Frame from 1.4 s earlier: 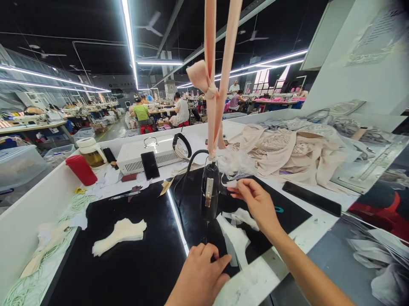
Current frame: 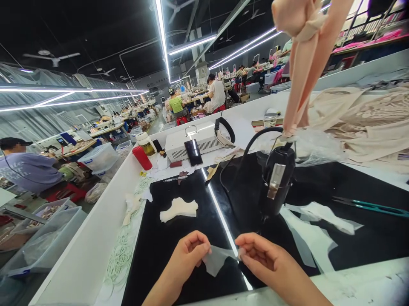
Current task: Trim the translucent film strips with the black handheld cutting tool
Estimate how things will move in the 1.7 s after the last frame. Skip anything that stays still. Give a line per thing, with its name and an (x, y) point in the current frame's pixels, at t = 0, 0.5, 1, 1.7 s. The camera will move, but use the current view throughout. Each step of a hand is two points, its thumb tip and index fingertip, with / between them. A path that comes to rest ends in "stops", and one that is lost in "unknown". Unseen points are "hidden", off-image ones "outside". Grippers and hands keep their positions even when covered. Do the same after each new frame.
shaped translucent film piece: (217, 258) (215, 258) (214, 274) (214, 247)
left hand: (213, 244)/(208, 250) (209, 243)/(205, 248) (207, 242)/(210, 253) (208, 253)/(213, 248)
right hand: (239, 254)/(234, 247) (238, 259)/(229, 255) (226, 258)/(217, 250) (229, 250)/(226, 253)

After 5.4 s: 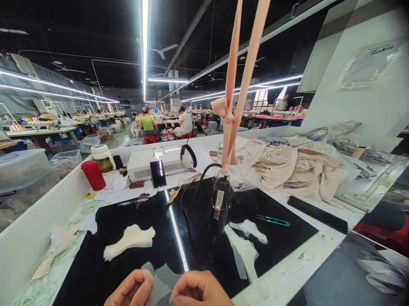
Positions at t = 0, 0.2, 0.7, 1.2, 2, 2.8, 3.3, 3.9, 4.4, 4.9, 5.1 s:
narrow translucent film strip: (161, 292) (163, 291) (164, 291) outside (161, 305) (164, 280) (165, 281) (164, 282) hidden hidden hidden
right hand: outside (172, 297)/outside (180, 285)/(196, 303) (176, 305)/outside (162, 304)/outside (175, 278)/(168, 281) stops

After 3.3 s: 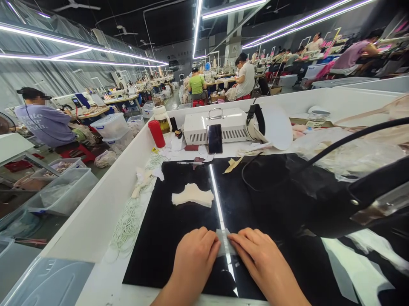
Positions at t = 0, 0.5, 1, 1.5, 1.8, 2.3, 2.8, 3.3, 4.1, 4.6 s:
black handheld cutting tool: (367, 202) (367, 202) (367, 202) (367, 202) (367, 202) (367, 202) (367, 194) (270, 198) (263, 197) (261, 198)
shaped translucent film piece: (223, 242) (223, 242) (225, 239) (226, 239) (225, 239) (233, 245) (235, 249) stops
left hand: (214, 240)/(216, 247) (213, 240)/(216, 245) (228, 248)/(232, 243) (228, 248)/(232, 244) (227, 248)/(231, 244) (228, 248)/(231, 245) (232, 252)/(231, 252) (234, 252)/(231, 252) (234, 253)/(232, 251) (233, 252)/(232, 249)
right hand: (235, 242)/(227, 240) (234, 241)/(228, 242) (234, 240)/(228, 241) (234, 240)/(227, 241) (235, 241)/(228, 241) (265, 252)/(255, 237) (362, 192)/(343, 170) (248, 204)/(261, 185) (241, 201)/(253, 186) (236, 203)/(249, 187)

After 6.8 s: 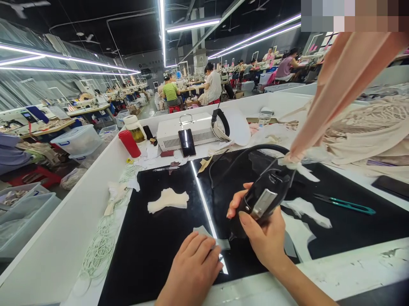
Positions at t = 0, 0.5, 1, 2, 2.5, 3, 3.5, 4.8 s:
black handheld cutting tool: (263, 200) (262, 200) (259, 198) (259, 199) (264, 204) (248, 208) (210, 216) (203, 222)
shaped translucent film piece: (205, 235) (202, 233) (201, 232) hidden hidden (201, 242) (192, 257) (185, 265)
left hand: (222, 259)/(222, 250) (230, 257)/(228, 242) (229, 259)/(228, 241) (227, 258)/(228, 240) (227, 257)/(228, 240) (186, 262)/(186, 244) (181, 266)/(185, 262) (173, 276)/(181, 269)
right hand: (237, 209)/(246, 190) (234, 210)/(245, 198) (232, 207)/(244, 197) (233, 207)/(245, 198) (238, 212)/(247, 195) (220, 225)/(230, 204) (188, 231)/(197, 206) (179, 240)/(186, 216)

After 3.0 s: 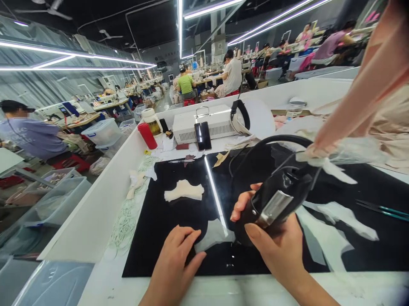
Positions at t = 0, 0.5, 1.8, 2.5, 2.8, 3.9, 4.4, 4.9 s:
black handheld cutting tool: (273, 203) (230, 207) (222, 212) (233, 208) (241, 195) (258, 208) (240, 200) (240, 205)
shaped translucent film piece: (215, 233) (205, 245) (199, 251) (209, 244) (215, 241) (218, 239) (219, 245) (217, 249)
left hand: (200, 249)/(200, 233) (195, 252)/(199, 248) (188, 259)/(195, 254) (194, 259)/(201, 253) (207, 252)/(211, 228) (212, 267)/(217, 234) (217, 275)/(219, 231) (218, 273)/(218, 231)
right hand: (240, 217)/(252, 198) (205, 219)/(215, 197) (196, 226)/(204, 205) (204, 230)/(211, 200) (215, 207)/(226, 191) (231, 216)/(240, 198) (215, 210)/(225, 191) (215, 213)/(224, 196)

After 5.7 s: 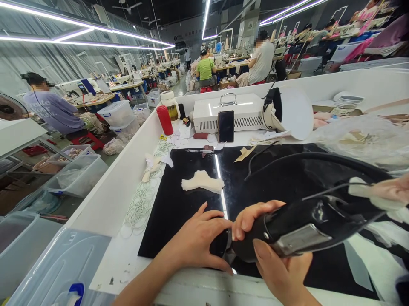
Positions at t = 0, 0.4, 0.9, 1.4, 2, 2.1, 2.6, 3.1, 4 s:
black handheld cutting tool: (300, 231) (287, 237) (314, 219) (314, 214) (318, 205) (320, 206) (293, 194) (294, 198) (303, 218)
shaped translucent film piece: (229, 251) (227, 254) (229, 228) (220, 212) (222, 217) (224, 221) (225, 226) stops
left hand: (233, 271)/(239, 235) (232, 269)/(237, 235) (210, 231)/(214, 233) (200, 218)/(217, 220) (207, 219)/(222, 223) (209, 222)/(223, 230) (234, 255)/(233, 223) (236, 262)/(233, 222) (232, 263)/(235, 222)
right hand: (252, 231)/(263, 212) (258, 239)/(260, 217) (279, 216)/(281, 203) (279, 211)/(286, 200) (276, 208)/(291, 197) (276, 206)/(293, 195) (256, 196)/(275, 188) (256, 198)/(271, 192) (259, 219)/(271, 203)

